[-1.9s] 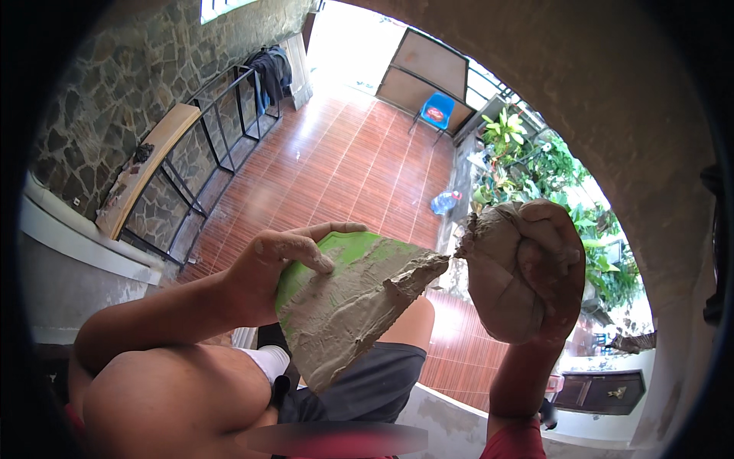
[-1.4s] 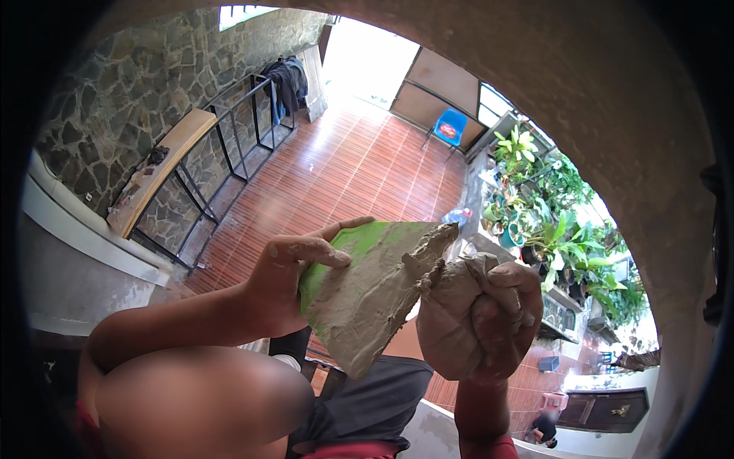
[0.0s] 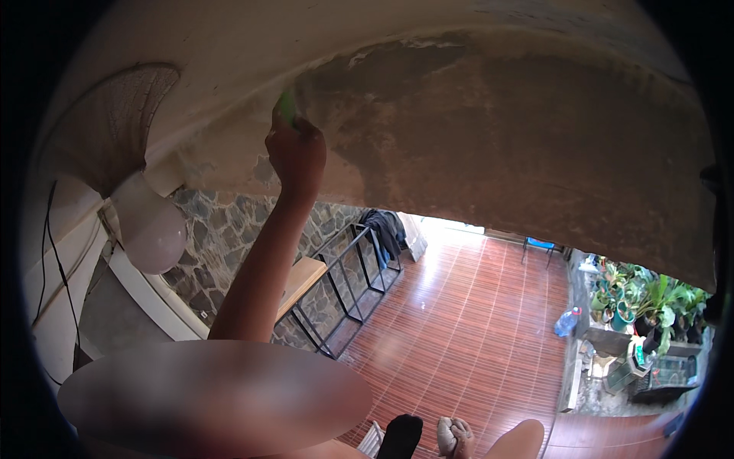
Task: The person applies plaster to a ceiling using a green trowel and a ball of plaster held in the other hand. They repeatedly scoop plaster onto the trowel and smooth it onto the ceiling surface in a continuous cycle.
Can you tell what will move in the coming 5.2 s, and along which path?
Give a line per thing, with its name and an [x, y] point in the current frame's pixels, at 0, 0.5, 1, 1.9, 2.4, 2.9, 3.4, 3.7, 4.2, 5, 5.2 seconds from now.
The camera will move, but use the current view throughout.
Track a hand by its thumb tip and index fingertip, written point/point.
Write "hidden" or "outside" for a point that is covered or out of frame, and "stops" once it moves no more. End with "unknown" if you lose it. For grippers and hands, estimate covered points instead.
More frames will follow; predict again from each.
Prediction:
green plastic trowel: [289, 107] [369, 68] [421, 80] [466, 72] [403, 111] [344, 77] [434, 78] [493, 97] [392, 108] [448, 105] [313, 114]
grey ball of plaster: [450, 436] [461, 438] [459, 437] [462, 438] [469, 438] stops
left hand: [297, 117]/[287, 93] [395, 99]/[375, 67] [428, 117]/[428, 70] [501, 113]/[479, 56] [402, 130]/[400, 92] [357, 86]/[341, 62] [459, 114]/[464, 66] [505, 145]/[533, 105] [393, 150]/[423, 122] [418, 144]/[453, 113] [320, 131]/[318, 99]
right hand: [451, 427]/[454, 418] [464, 429]/[466, 420] [462, 428]/[463, 419] [467, 428]/[468, 420] [473, 429]/[473, 420] stops

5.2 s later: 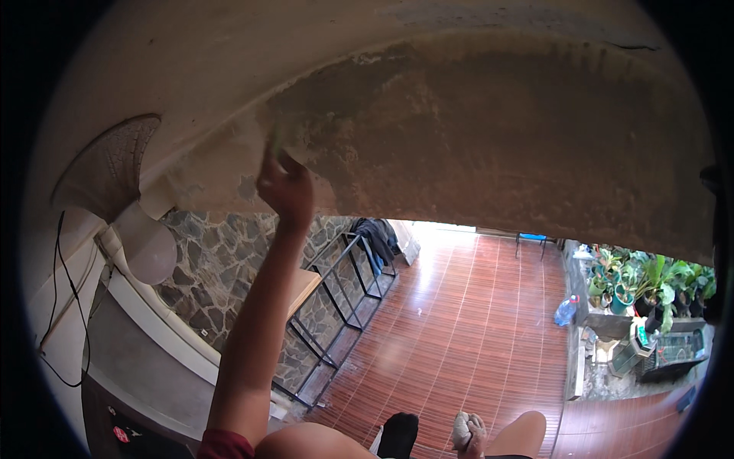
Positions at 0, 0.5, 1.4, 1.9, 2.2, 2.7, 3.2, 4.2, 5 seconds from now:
green plastic trowel: [278, 138] [299, 97] [452, 110] [334, 92] [350, 110] [261, 134] [308, 99] [347, 199] [330, 276]
left hand: [285, 152]/[280, 124] [317, 104]/[304, 96] [448, 157]/[464, 116] [328, 129]/[344, 100] [337, 151]/[361, 122] [268, 138]/[258, 125] [332, 107]/[314, 100] [333, 207]/[324, 188] [317, 301]/[296, 287]

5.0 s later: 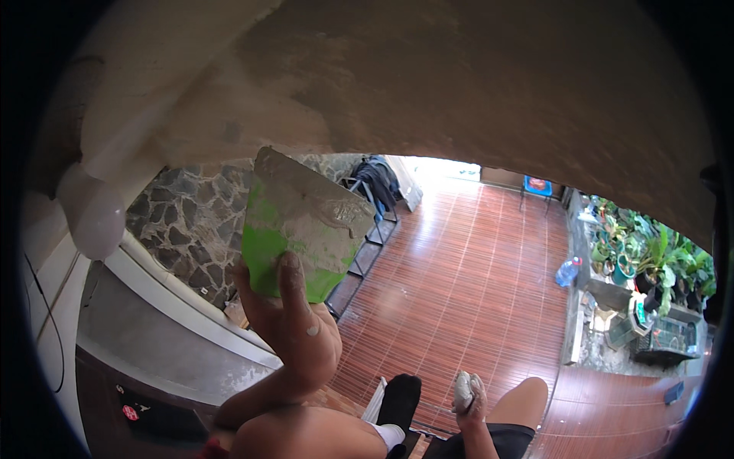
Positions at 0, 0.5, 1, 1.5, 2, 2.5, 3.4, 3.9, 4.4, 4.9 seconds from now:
green plastic trowel: [304, 227] [315, 222] [238, 116] [361, 102] [280, 74] [339, 180] [375, 101] [291, 22] [432, 97] [307, 20]
left hand: [286, 260]/[265, 242] [275, 233]/[287, 214] [263, 127]/[235, 108] [373, 147]/[376, 99] [288, 109]/[277, 70] [333, 208]/[342, 171] [360, 144]/[366, 92] [318, 44]/[305, 16] [402, 149]/[429, 92] [301, 65]/[313, 19]

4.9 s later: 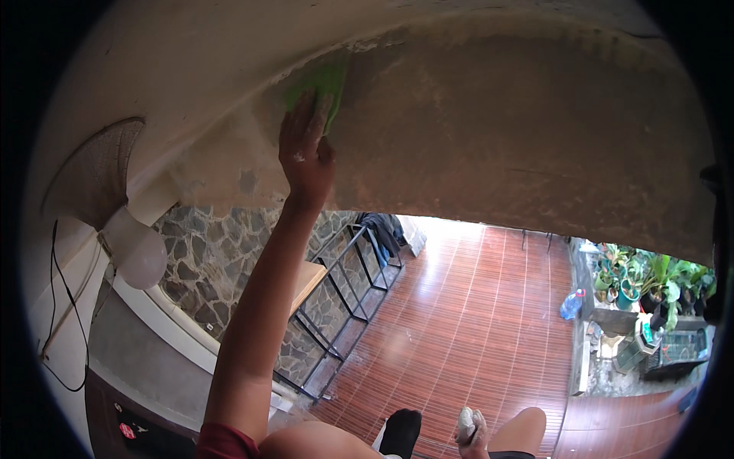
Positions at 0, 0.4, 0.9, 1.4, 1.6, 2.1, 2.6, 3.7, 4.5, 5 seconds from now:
green plastic trowel: [319, 92] [352, 114] [273, 113] [362, 105] [281, 132] [323, 89] [448, 98] [417, 173] [348, 161] [409, 226]
left hand: [314, 133]/[325, 92] [350, 160]/[366, 121] [282, 124]/[272, 101] [352, 142]/[353, 104] [293, 145]/[281, 118] [349, 107]/[330, 82] [459, 141]/[479, 95] [411, 207]/[436, 177] [353, 202]/[360, 167] [414, 249]/[430, 233]

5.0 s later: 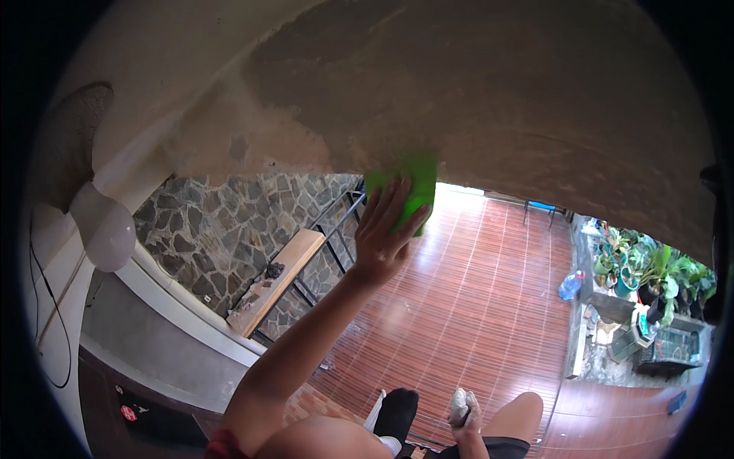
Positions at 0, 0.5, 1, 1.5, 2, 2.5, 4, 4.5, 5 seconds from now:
green plastic trowel: [403, 190] [347, 152] [267, 164] [328, 142] [274, 150] [290, 172] [283, 139] [281, 166] [313, 159]
grey ball of plaster: [460, 407] [465, 405] [456, 402] [441, 400] [438, 400] [425, 403] [476, 389] [468, 386] [465, 385]
left hand: [408, 217]/[425, 199] [368, 183]/[365, 156] [278, 175]/[266, 157] [345, 168]/[335, 145] [289, 157]/[276, 142] [299, 182]/[288, 164] [300, 156]/[281, 140] [290, 177]/[277, 157] [332, 176]/[316, 158]
right hand: [468, 400]/[467, 392] [482, 393]/[469, 390] [474, 390]/[458, 387] [459, 389]/[444, 386] [457, 392]/[443, 387] [436, 397]/[422, 391] [502, 379]/[480, 370] [496, 376]/[473, 367] [492, 373]/[469, 368]

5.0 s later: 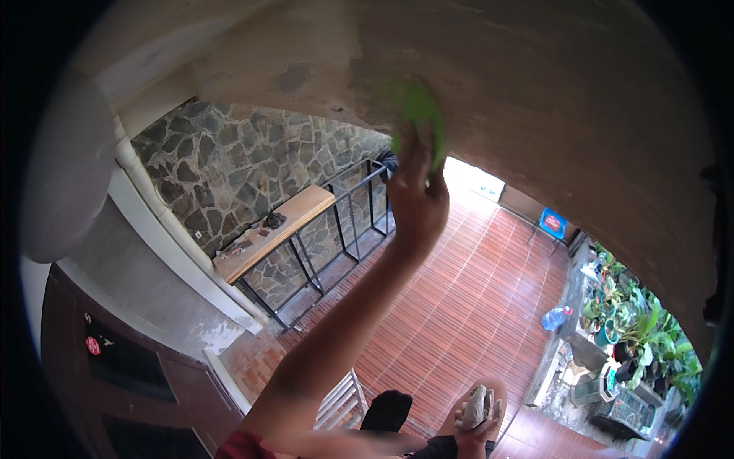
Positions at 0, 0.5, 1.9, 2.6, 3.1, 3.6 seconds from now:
green plastic trowel: [419, 123] [352, 85] [331, 100] [308, 132] [385, 152] [322, 148]
left hand: [436, 154]/[425, 123] [370, 102]/[354, 77] [347, 111]/[329, 90] [318, 131]/[305, 116] [386, 163]/[374, 148] [315, 141]/[333, 124]

